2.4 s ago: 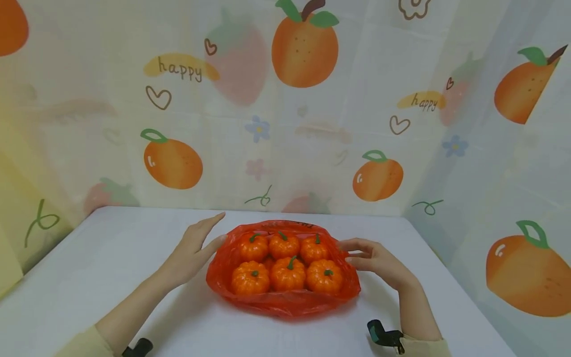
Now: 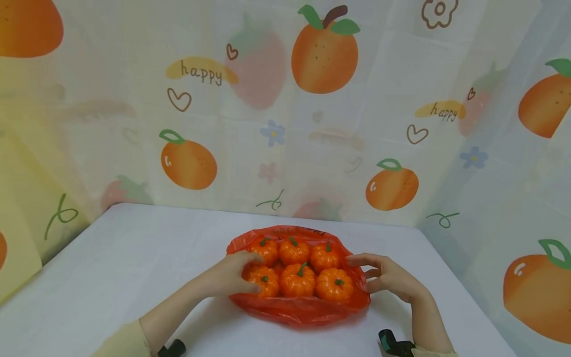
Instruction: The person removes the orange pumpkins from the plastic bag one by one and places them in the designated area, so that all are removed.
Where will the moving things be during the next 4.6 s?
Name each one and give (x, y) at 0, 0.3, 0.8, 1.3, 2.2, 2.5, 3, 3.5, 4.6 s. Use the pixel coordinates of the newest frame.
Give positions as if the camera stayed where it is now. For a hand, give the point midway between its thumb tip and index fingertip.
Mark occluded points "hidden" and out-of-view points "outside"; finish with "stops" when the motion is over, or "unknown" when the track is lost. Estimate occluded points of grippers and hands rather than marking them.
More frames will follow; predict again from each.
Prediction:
small orange pumpkin: (261, 283) (262, 283) (263, 283) (262, 282) (262, 271) (259, 254) (233, 229) (193, 219) (195, 231)
left hand: (258, 276) (259, 279) (258, 281) (259, 279) (258, 267) (255, 249) (228, 226) (189, 214) (189, 226)

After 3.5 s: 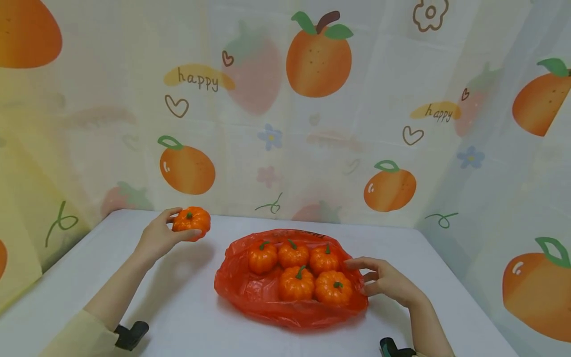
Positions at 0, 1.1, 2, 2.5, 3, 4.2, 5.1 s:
small orange pumpkin: (192, 223) (193, 235) (201, 238) stops
left hand: (187, 219) (188, 231) (195, 234) (196, 235) (197, 235) (189, 221) (259, 234)

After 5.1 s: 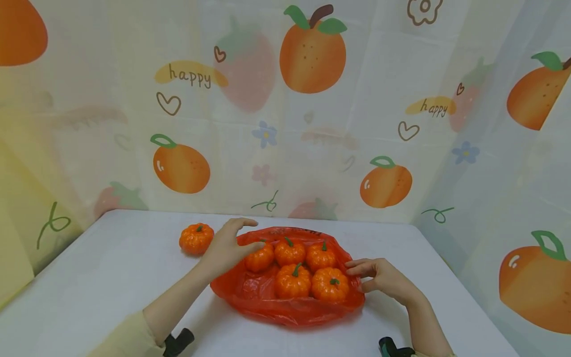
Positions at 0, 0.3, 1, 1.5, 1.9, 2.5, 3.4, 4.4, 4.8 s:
small orange pumpkin: (293, 282) (293, 282) (293, 282) (293, 282) (293, 282) (293, 281) (293, 281) (291, 277) (286, 270)
left hand: (255, 233) (271, 249) (286, 268) (287, 272) (288, 274) (289, 274) (287, 277) (284, 273) (279, 264)

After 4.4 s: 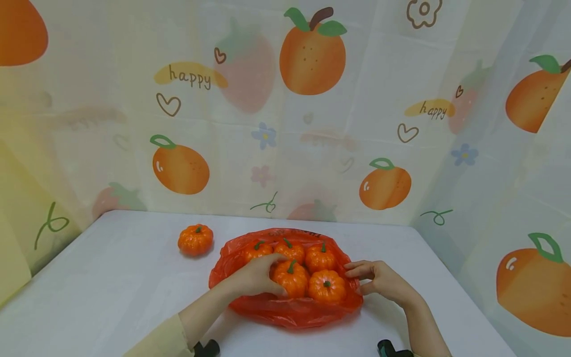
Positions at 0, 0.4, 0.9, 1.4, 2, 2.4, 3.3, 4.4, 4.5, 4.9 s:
small orange pumpkin: (290, 279) (285, 272) (279, 260) (266, 244) (241, 226) (221, 217) (177, 213) (157, 227) (157, 230) (155, 235)
left hand: (283, 275) (279, 266) (273, 256) (260, 239) (235, 223) (216, 214) (170, 209) (149, 226) (147, 228) (145, 232)

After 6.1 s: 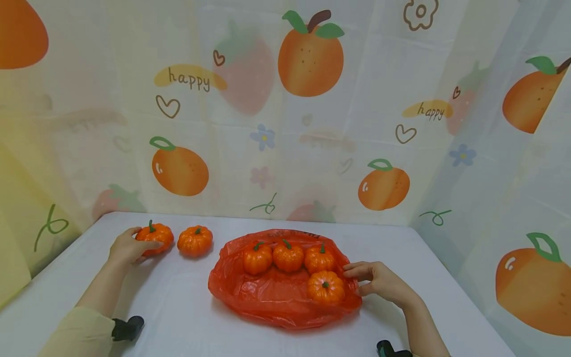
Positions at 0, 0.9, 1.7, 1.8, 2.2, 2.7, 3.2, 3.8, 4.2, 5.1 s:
left hand: (143, 236) (141, 230) (159, 217) (166, 215) (196, 214) (225, 218) (255, 231) (290, 251) (306, 268) (318, 282)

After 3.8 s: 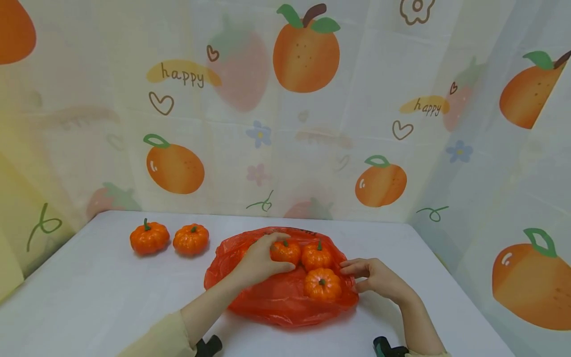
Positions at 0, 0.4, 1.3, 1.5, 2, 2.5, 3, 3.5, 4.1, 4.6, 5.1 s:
small orange pumpkin: (322, 285) (322, 285) (322, 286) (323, 285) (322, 285) (321, 285) (320, 285) (319, 283) (305, 268) (263, 231) (231, 215)
left hand: (287, 249) (303, 265) (314, 280) (313, 281) (312, 283) (311, 283) (310, 284) (308, 281) (294, 265) (251, 230) (220, 215)

